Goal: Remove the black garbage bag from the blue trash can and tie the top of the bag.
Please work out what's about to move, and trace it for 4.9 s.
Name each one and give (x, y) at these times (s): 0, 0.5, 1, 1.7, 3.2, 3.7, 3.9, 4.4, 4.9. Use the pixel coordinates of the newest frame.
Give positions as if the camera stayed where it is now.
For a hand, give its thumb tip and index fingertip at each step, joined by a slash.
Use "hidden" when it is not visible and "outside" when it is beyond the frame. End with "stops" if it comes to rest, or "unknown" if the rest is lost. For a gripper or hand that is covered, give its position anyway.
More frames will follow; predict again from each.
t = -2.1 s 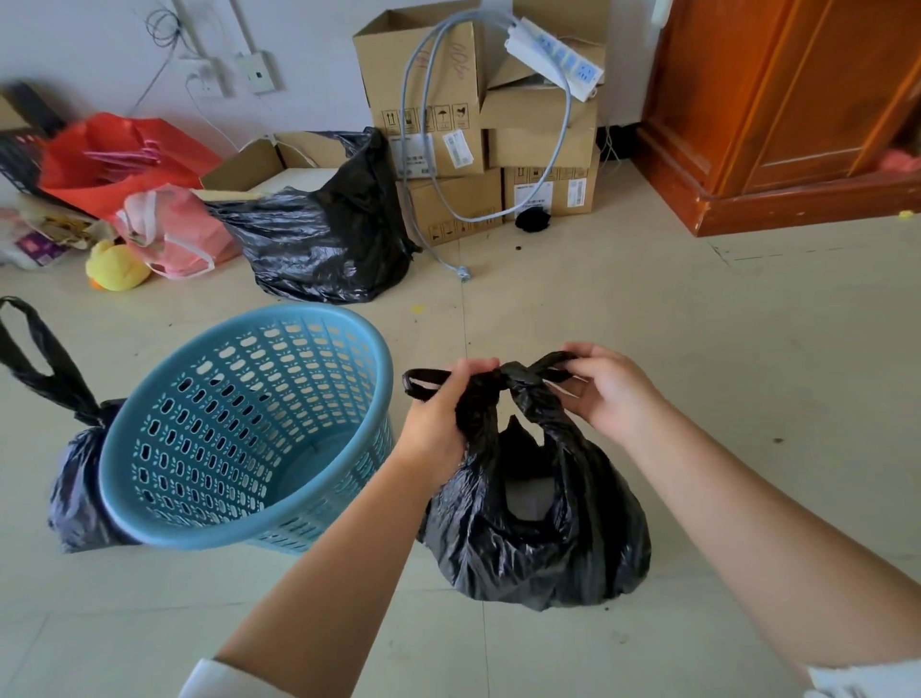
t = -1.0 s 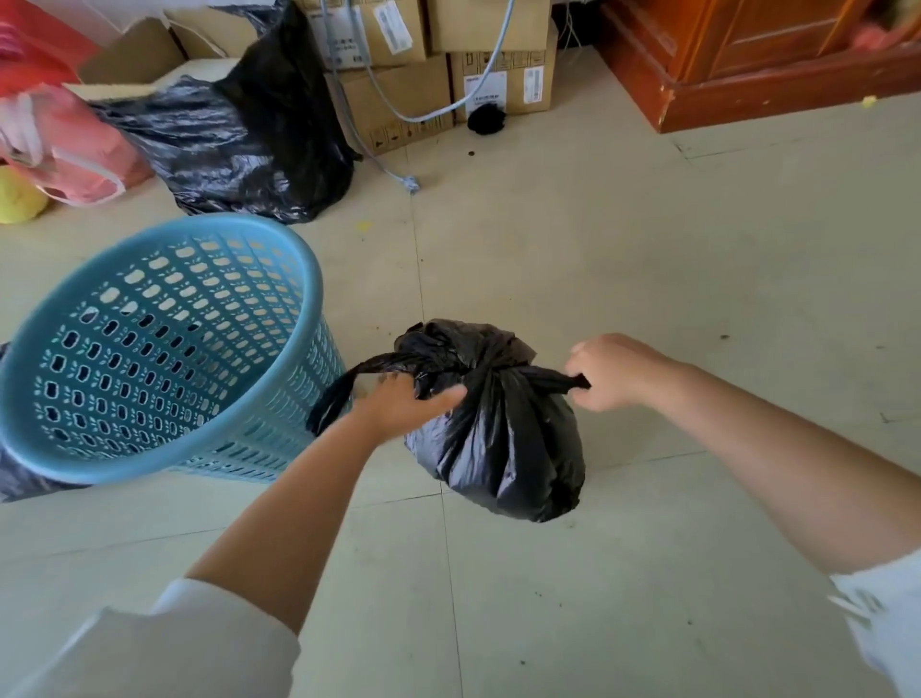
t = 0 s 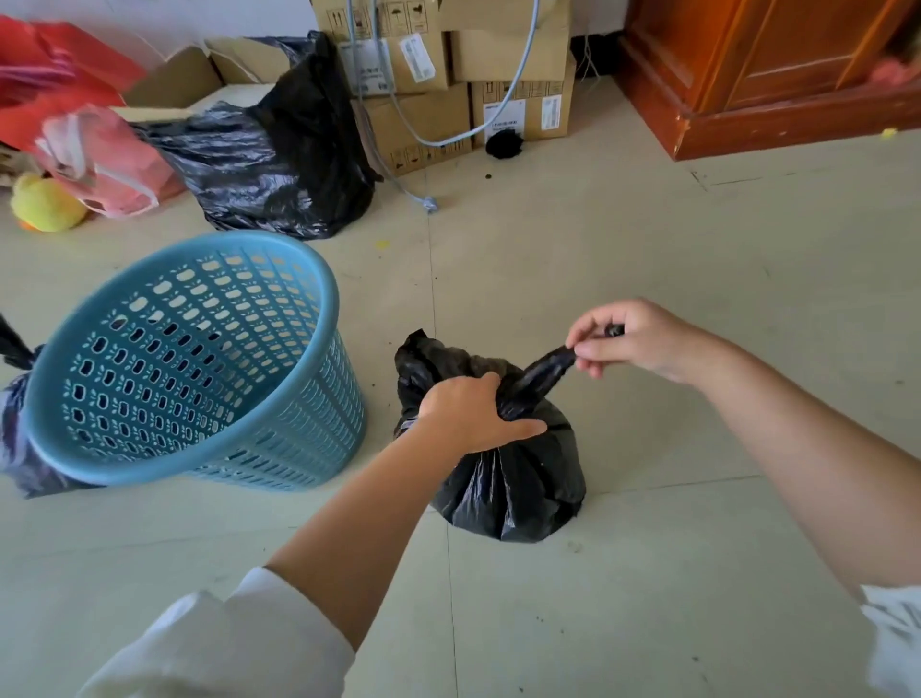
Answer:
black garbage bag: (501, 463) (514, 471) (545, 424) (535, 456) (549, 501) (541, 510) (533, 511) (503, 481) outside
left hand: (541, 419)/(489, 396) (498, 370)/(483, 402) (477, 356)/(496, 356) (497, 442)/(485, 426) (480, 414)/(498, 415) (441, 416)/(450, 432) (428, 428)/(437, 443) (445, 346)/(440, 350) outside
right hand: (577, 355)/(571, 356) (565, 391)/(553, 409) (552, 386)/(530, 397) (558, 416)/(496, 377) (513, 424)/(491, 413) (535, 440)/(528, 441) (544, 447)/(536, 448) (566, 401)/(552, 406) (104, 342)/(154, 397)

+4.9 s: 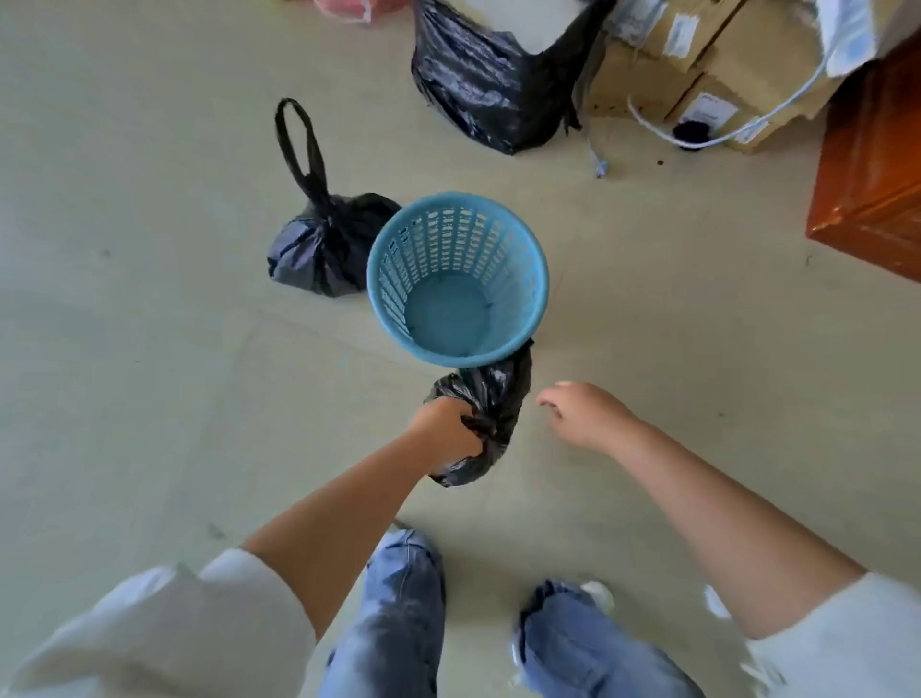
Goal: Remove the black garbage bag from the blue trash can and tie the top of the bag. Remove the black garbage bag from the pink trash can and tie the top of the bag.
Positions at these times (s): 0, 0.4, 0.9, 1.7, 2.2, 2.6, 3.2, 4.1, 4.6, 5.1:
black garbage bag: (489, 403) (277, 454) (216, 232) (184, 251) (123, 233) (711, 346) outside outside outside outside
black garbage bag: (328, 245) (328, 245) (328, 230) (267, 187) (319, 70) outside outside outside outside outside
left hand: (480, 441)/(472, 437) (195, 297)/(183, 306) (51, 138)/(71, 151) outside outside unknown
right hand: (556, 406)/(537, 405) (316, 259)/(318, 267) (258, 117)/(266, 93) (144, 42)/(169, 57) outside unknown

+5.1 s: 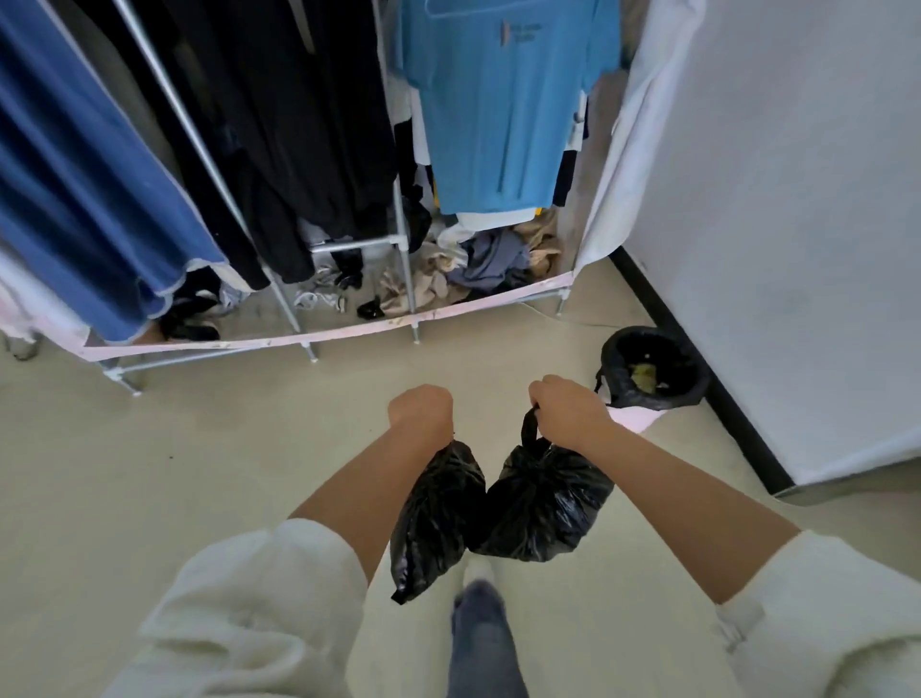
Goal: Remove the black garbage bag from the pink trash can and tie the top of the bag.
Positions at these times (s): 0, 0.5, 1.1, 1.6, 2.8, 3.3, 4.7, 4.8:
black garbage bag: (436, 518) (482, 354) (483, 389) (483, 401) stops
black garbage bag: (541, 501) (540, 363) (539, 376) (548, 388) stops
left hand: (428, 422)/(432, 424) (497, 309)/(495, 313) (529, 355)/(521, 356) (614, 360)/(604, 361) (639, 376)/(629, 378) (666, 399)/(646, 392) (603, 386)/(598, 389) (601, 371)/(597, 373)
right hand: (545, 402)/(538, 401) (566, 311)/(560, 310) (560, 337)/(553, 335) (652, 359)/(644, 358) (652, 383)/(663, 384) (672, 399)/(681, 394) (702, 328)/(690, 323) (699, 321)/(690, 322)

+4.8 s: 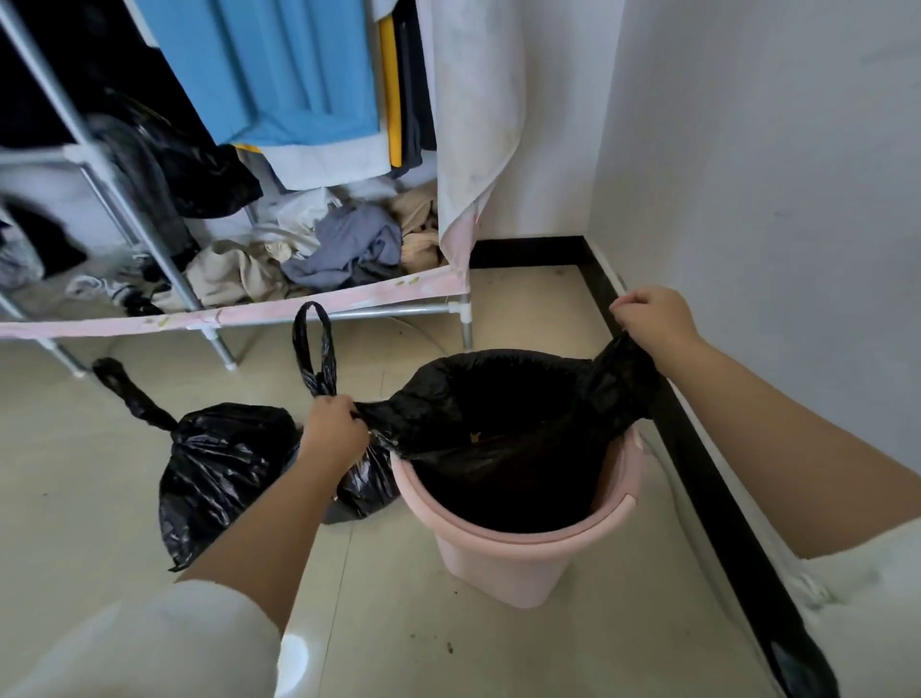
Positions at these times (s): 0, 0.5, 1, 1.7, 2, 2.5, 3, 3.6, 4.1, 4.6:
black garbage bag: (504, 436) (521, 437) (516, 437) (508, 467) (514, 486) (505, 464) (294, 262) (108, 624) (98, 678) (123, 686)
left hand: (349, 419)/(352, 427) (430, 363)/(407, 374) (409, 249)/(426, 269) (470, 371)/(492, 377) (474, 420)/(465, 404) (439, 346)/(447, 366) outside outside outside outside
right hand: (624, 314)/(602, 319) (654, 309)/(652, 310) (625, 229)/(616, 235) (538, 345)/(533, 347) (517, 391)/(505, 374) (547, 335)/(534, 336) outside (77, 448)/(54, 440) (37, 501)/(14, 521) (48, 529)/(26, 560)

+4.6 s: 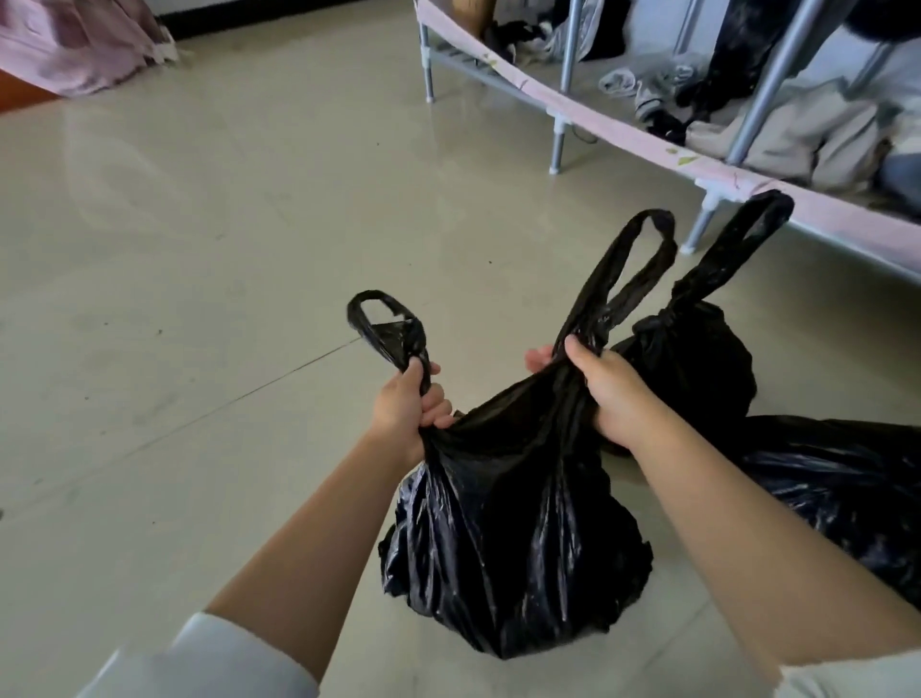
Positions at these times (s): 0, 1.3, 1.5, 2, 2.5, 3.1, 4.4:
black garbage bag: (515, 533) (504, 552) (506, 540) (511, 547) (506, 529) (506, 524) (472, 546)
left hand: (417, 358)/(437, 376) (473, 435)/(479, 418) (431, 375)/(455, 363) (454, 377)/(473, 368) (392, 376)/(354, 418) (382, 398)/(371, 416) (490, 429)/(446, 434)
right hand: (556, 340)/(535, 361) (517, 408)/(509, 406) (500, 385)/(495, 381) (539, 344)/(528, 350) (596, 350)/(592, 380) (628, 349)/(621, 341) (501, 386)/(498, 402)

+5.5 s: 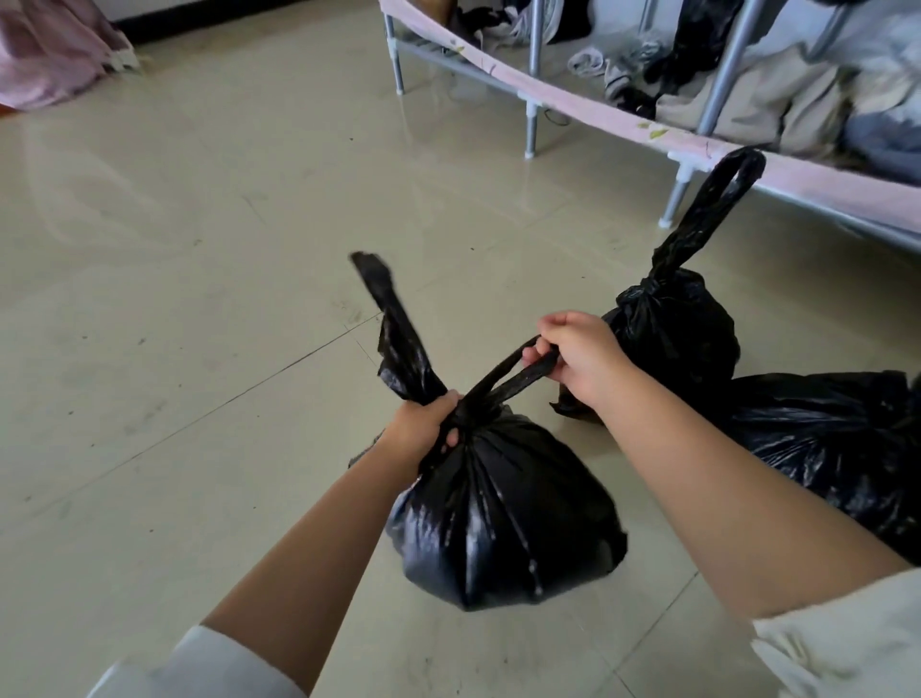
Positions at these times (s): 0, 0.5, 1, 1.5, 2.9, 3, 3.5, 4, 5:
black garbage bag: (673, 338) (673, 338) (673, 338) (673, 338) (673, 338) (673, 338) (673, 338) (661, 342) (711, 314)
black garbage bag: (832, 439) (832, 439) (832, 439) (832, 439) (832, 439) (832, 439) (832, 439) (832, 439) outside
black garbage bag: (504, 511) (485, 484) (502, 492) (492, 540) (487, 566) (484, 561) (487, 554) (520, 501) (588, 473)
left hand: (455, 394)/(462, 424) (466, 414)/(472, 417) (485, 478)/(476, 479) (409, 422)/(432, 417) (453, 446)/(459, 441) (417, 420)/(430, 427) (403, 435)/(404, 446) (574, 258)/(599, 256) (649, 258)/(662, 257)
right hand: (537, 326)/(533, 327) (531, 418)/(520, 410) (543, 428)/(500, 386) (472, 453)/(491, 459) (485, 449)/(459, 443) (481, 446)/(467, 447) (513, 463)/(507, 457) (688, 183)/(716, 189) (903, 217)/(912, 225)

